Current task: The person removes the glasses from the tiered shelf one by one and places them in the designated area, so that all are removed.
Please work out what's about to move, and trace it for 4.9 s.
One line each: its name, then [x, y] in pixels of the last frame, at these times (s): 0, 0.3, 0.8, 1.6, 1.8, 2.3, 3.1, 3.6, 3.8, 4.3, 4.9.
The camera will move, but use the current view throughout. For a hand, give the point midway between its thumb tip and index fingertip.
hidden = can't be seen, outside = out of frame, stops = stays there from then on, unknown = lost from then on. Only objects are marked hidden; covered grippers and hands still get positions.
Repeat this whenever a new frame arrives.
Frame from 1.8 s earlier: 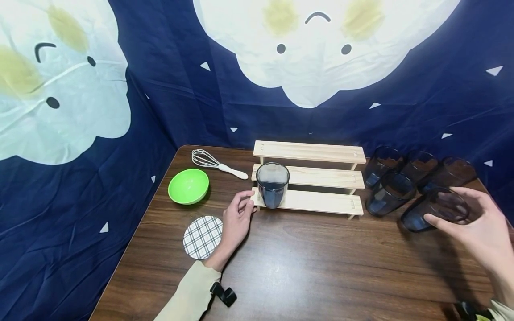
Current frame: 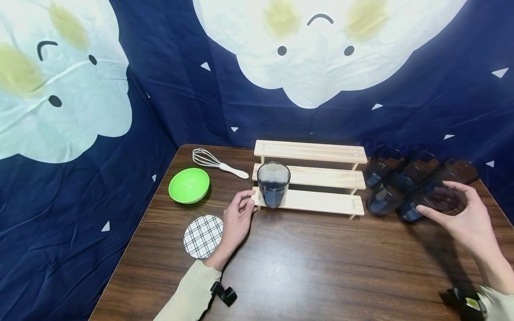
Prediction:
right hand: [426, 194] [431, 193] [453, 181] [433, 176] [419, 176] [386, 175] [343, 178] [322, 175] [315, 172] [293, 174] [270, 180]

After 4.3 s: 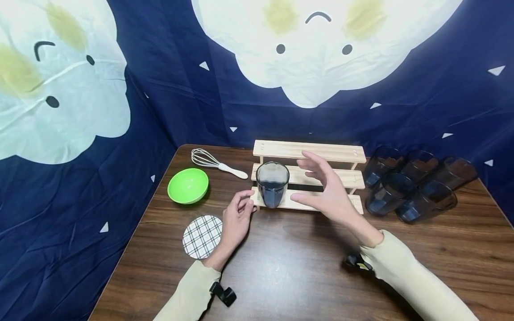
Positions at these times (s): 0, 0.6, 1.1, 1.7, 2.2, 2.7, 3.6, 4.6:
smoky blue drinking glass: [272, 184] [272, 184] [273, 183] [273, 184] [278, 187] [294, 188] [337, 187] [372, 205]
right hand: [292, 173] [269, 180] [262, 178] [262, 178] [266, 183] [283, 183] [330, 181] [367, 201]

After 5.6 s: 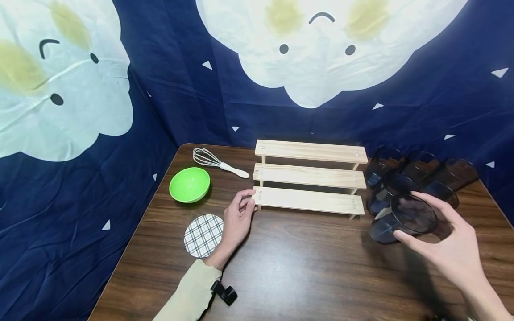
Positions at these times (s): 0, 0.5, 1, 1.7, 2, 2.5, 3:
smoky blue drinking glass: [403, 219] [420, 222] [440, 227] [467, 229] [473, 228] [472, 222] [467, 215]
right hand: [400, 213] [419, 214] [441, 222] [469, 219] [475, 218] [474, 212] [473, 205]

